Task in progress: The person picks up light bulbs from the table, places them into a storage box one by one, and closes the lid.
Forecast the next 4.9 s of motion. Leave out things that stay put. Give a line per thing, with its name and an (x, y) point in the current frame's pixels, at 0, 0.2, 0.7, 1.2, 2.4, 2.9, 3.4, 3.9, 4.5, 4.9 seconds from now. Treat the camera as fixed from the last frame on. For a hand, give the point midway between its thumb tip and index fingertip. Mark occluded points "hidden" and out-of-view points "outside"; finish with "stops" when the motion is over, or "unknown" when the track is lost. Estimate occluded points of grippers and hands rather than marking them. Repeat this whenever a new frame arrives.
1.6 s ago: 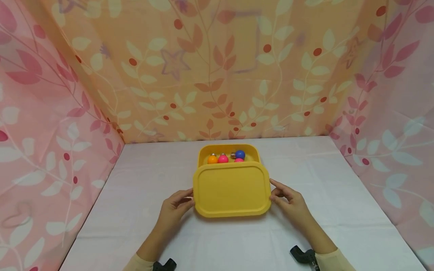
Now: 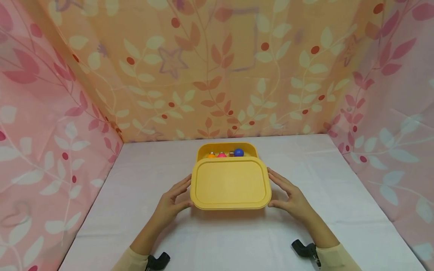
yellow plastic box lid: (231, 183) (230, 182) (230, 176) (229, 170) (228, 158) stops
left hand: (191, 193) (190, 191) (192, 185) (192, 177) (195, 163) stops
right hand: (268, 191) (266, 190) (267, 183) (264, 176) (259, 162) (257, 160) (256, 160) stops

